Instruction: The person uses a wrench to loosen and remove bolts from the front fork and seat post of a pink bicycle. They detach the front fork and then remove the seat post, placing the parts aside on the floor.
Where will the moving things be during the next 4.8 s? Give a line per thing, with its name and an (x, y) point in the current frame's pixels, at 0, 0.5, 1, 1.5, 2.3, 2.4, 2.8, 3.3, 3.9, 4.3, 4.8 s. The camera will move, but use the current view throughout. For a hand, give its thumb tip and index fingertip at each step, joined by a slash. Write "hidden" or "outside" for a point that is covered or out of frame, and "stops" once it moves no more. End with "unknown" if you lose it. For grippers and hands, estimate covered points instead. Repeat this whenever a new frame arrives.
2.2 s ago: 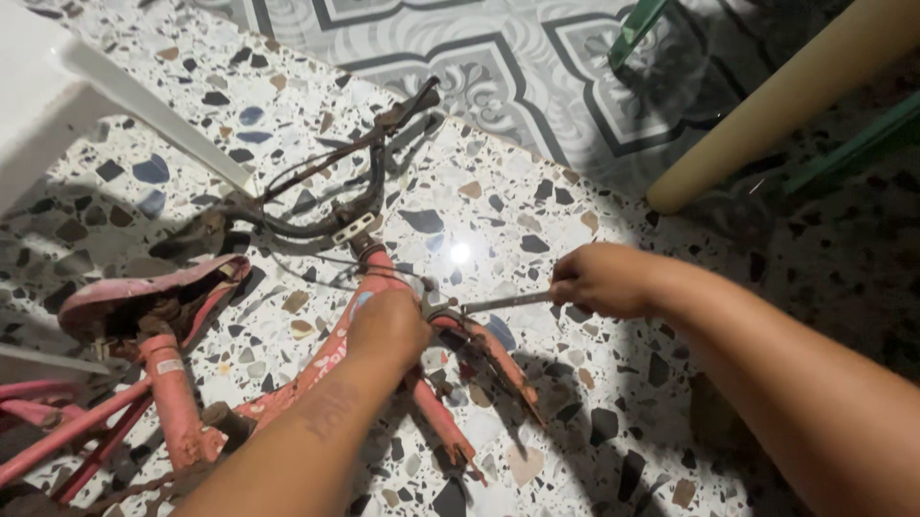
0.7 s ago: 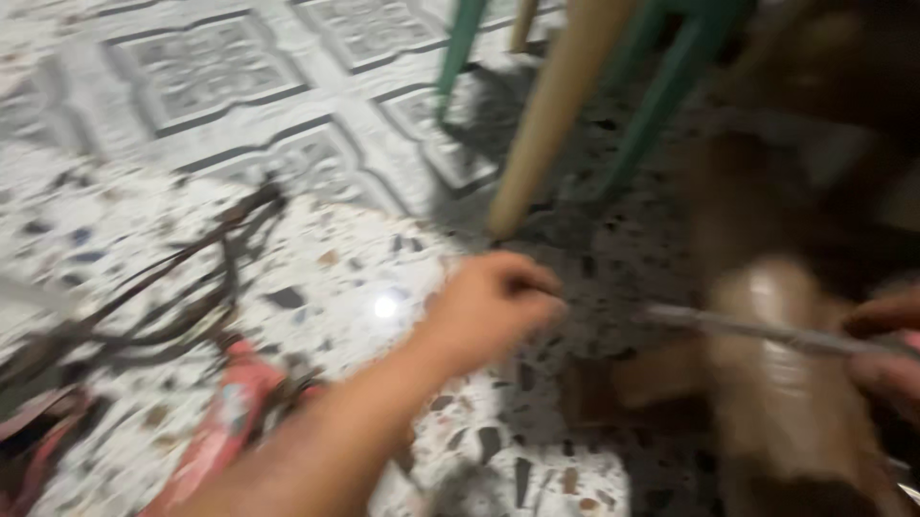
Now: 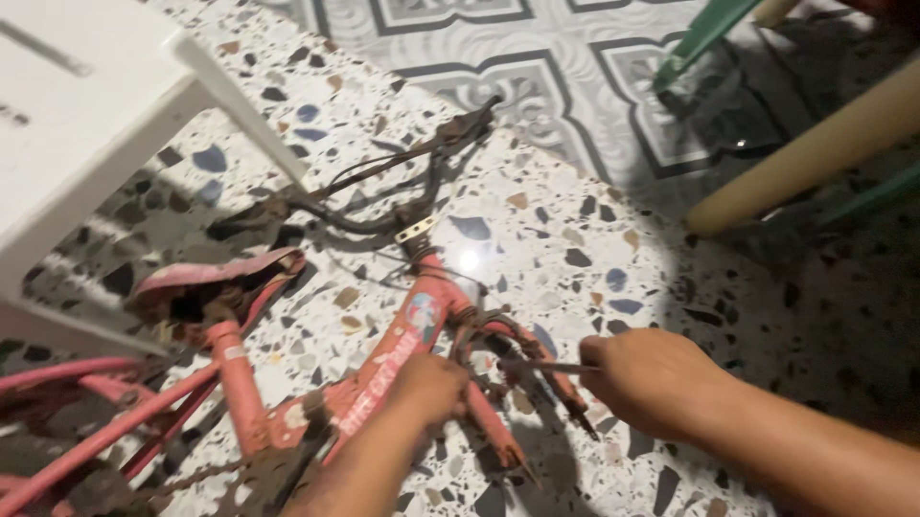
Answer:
silver ring wrench: (558, 368) (576, 368) (566, 322) (446, 365) (448, 188) (437, 188) (446, 192) (443, 189) (419, 187) (435, 213) (369, 299)
left hand: (463, 386)/(464, 393) (478, 360)/(469, 355) (368, 210)/(355, 208) (180, 269)/(181, 247) (263, 278)/(253, 222) (275, 299)/(253, 213) (282, 321)/(257, 237) (274, 302)/(265, 255) (272, 300)/(264, 257) (270, 298)/(259, 254) (36, 286)/(77, 242)
right hand: (589, 383)/(599, 382) (603, 382)/(620, 378) (601, 341)/(622, 339) (489, 358)/(503, 366) (465, 180)/(482, 178) (454, 174)/(466, 171) (459, 182)/(468, 182) (457, 176)/(469, 175) (427, 175)/(444, 175) (461, 203)/(477, 213) (421, 294)/(433, 300)

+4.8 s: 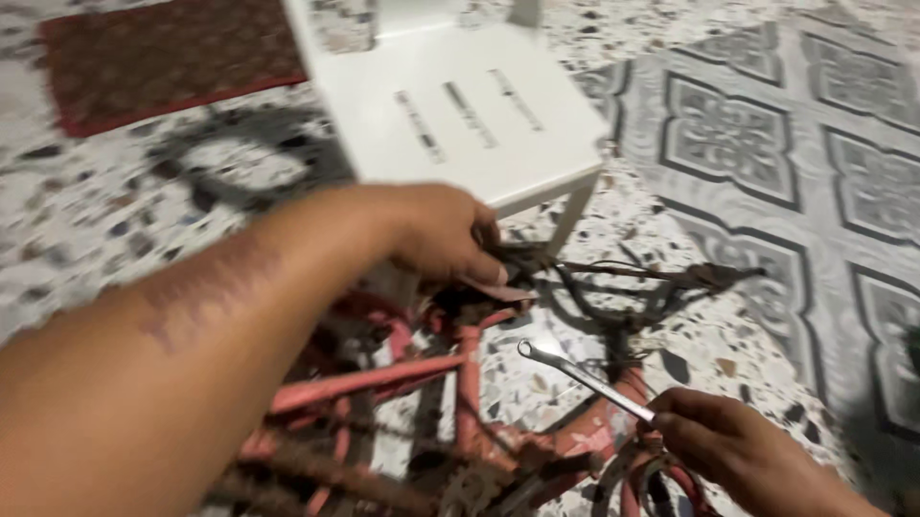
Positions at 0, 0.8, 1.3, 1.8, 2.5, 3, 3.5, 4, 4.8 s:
silver ring wrench: (601, 388) (453, 465) (486, 361) (462, 351) (473, 367) (573, 383) (516, 402) (467, 322) (509, 333)
rusty pink bicycle: (469, 416) (469, 416) (469, 416) (469, 416) (469, 416) (469, 416) (469, 416) (469, 416) (448, 413)
left hand: (494, 288)/(490, 255) (340, 330)/(346, 289) (385, 302)/(381, 305) (405, 331)/(419, 316) (432, 354)/(477, 315) (443, 311)/(451, 304) (415, 290)/(431, 295) (498, 320)/(505, 327) (435, 331)/(432, 328)
right hand: (662, 419)/(656, 424) (515, 490)/(497, 467) (501, 388)/(509, 367) (482, 375)/(486, 352) (491, 389)/(497, 386) (605, 433)/(613, 430) (546, 448)/(559, 436) (522, 306)/(515, 304) (531, 350)/(528, 346)

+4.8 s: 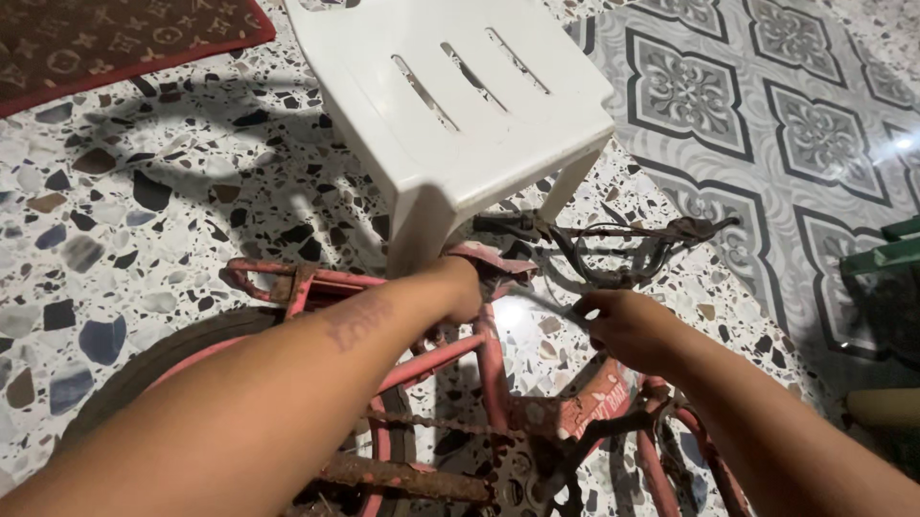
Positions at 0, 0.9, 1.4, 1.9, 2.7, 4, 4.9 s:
silver ring wrench: (558, 310) (526, 324) (523, 309) (521, 335) (520, 360) (517, 378) (524, 349)
rusty pink bicycle: (496, 395) (500, 399) (493, 404) (484, 420) (465, 438) (458, 450) (486, 452)
left hand: (476, 315)/(468, 312) (454, 326)/(450, 332) (463, 335)/(449, 338) (464, 340)/(460, 338) (445, 382)/(433, 379) (456, 395)/(450, 391) (457, 405)/(454, 397)
right hand: (586, 326)/(576, 321) (551, 331)/(550, 339) (549, 308)/(549, 320) (541, 341)/(541, 347) (544, 373)/(551, 398) (541, 399)/(552, 403) (552, 354)/(562, 353)

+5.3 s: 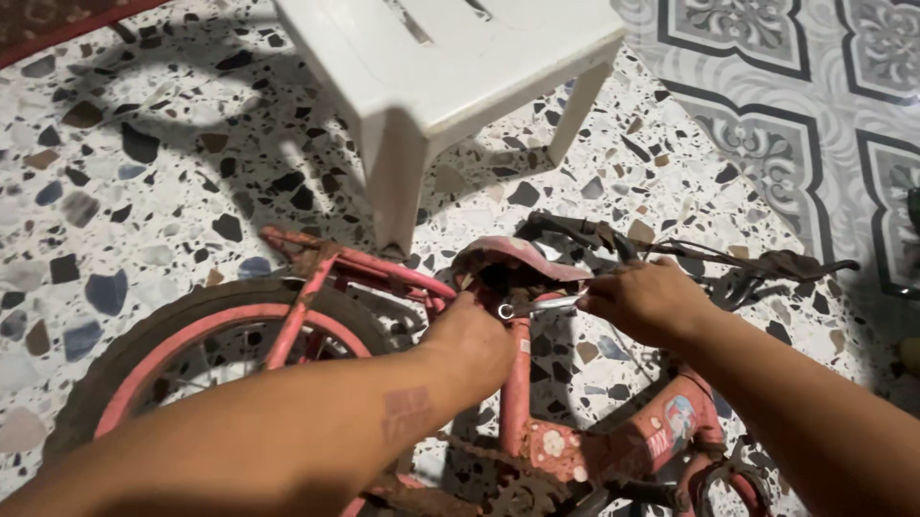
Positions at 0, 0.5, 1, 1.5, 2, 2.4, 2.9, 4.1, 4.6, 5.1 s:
silver ring wrench: (555, 303) (548, 305) (548, 302) (554, 328) (537, 354) (536, 354) (548, 334) (538, 293) (562, 322) (545, 337)
left hand: (487, 361)/(485, 354) (488, 368)/(482, 358) (489, 368)/(487, 352) (493, 369)/(486, 364) (485, 369)/(482, 364) (489, 373)/(485, 366) (489, 371)/(483, 364) (485, 381)/(489, 355) (485, 371)/(479, 365) (490, 372)/(486, 367)
right hand: (580, 306)/(588, 297) (576, 314)/(589, 314) (577, 302)/(574, 293) (589, 351)/(578, 348) (548, 391)/(550, 404) (558, 392)/(552, 410) (567, 356)/(580, 367) (555, 300)/(567, 279) (593, 350)/(592, 334) (578, 368)/(565, 346)

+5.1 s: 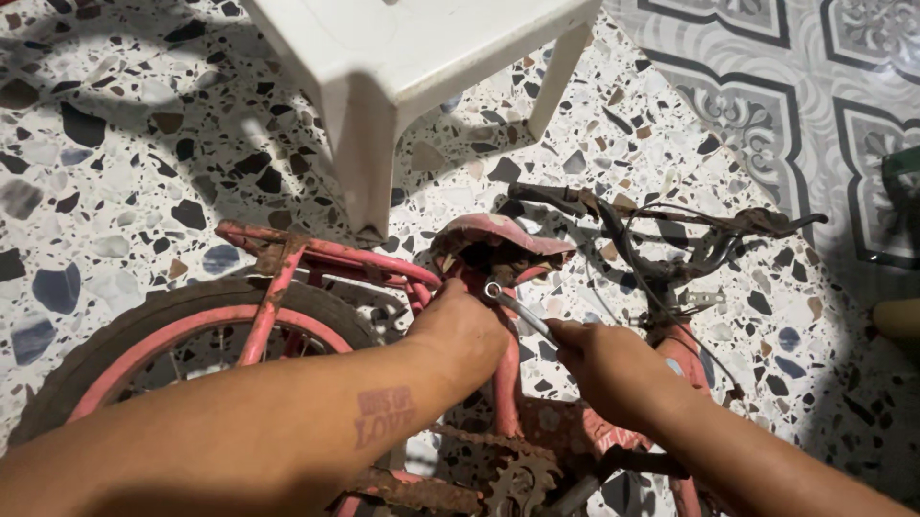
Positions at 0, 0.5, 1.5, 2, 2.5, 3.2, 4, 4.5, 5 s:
silver ring wrench: (532, 319) (531, 319) (532, 311) (538, 311) (544, 297) (537, 280) (510, 302) (513, 313) (512, 315)
rusty pink bicycle: (507, 393) (508, 394) (505, 384) (512, 387) (524, 379) (529, 365) (521, 367) (527, 385) (524, 384)
left hand: (477, 356)/(473, 351) (469, 350)/(471, 333) (444, 363)/(428, 272) (443, 362)/(435, 274) (444, 369)/(434, 285) (460, 364)/(433, 271) (467, 337)/(425, 268) (472, 329)/(426, 272) (478, 331)/(430, 277)
right hand: (566, 348)/(553, 327) (557, 346)/(542, 344) (565, 346)/(546, 324) (572, 332)/(558, 320) (571, 312)/(574, 308) (553, 290)/(573, 282) (525, 353)/(547, 338) (515, 381)/(521, 354) (521, 353)/(537, 366)

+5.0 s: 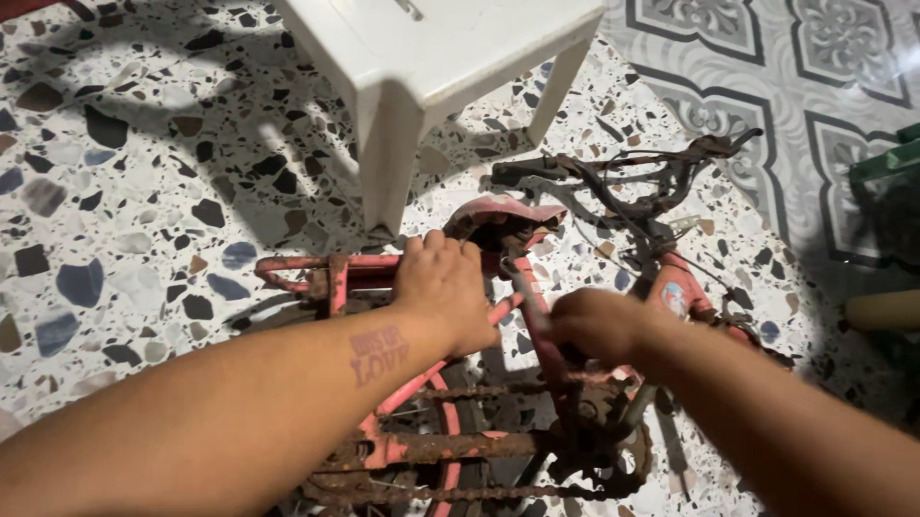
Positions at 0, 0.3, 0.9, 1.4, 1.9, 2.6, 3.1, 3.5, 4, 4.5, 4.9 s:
silver ring wrench: (532, 300) (522, 312) (568, 253) (559, 250) (556, 253) (556, 276) (554, 296) (555, 299) (572, 270) (543, 245) (554, 215)
rusty pink bicycle: (551, 359) (548, 353) (552, 348) (552, 342) (553, 340) (549, 344) (549, 345) (548, 345) (550, 344) (549, 336) (553, 337)
left hand: (507, 312)/(459, 264) (502, 314)/(458, 264) (497, 337)/(459, 256) (494, 332)/(462, 262) (494, 334)/(463, 263) (493, 341)/(457, 258) (514, 303)/(457, 264) (513, 304)/(460, 266) (487, 327)/(465, 268) (481, 336)/(470, 272) (489, 329)/(472, 270)
right hand: (542, 334)/(556, 347) (523, 351)/(517, 358) (599, 252)/(625, 275) (591, 244)/(619, 261) (582, 240)/(602, 249) (599, 291)/(618, 300) (607, 349)/(612, 335) (605, 341)/(610, 331) (626, 267)/(615, 258) (571, 185)/(565, 179) (562, 226)/(564, 217)

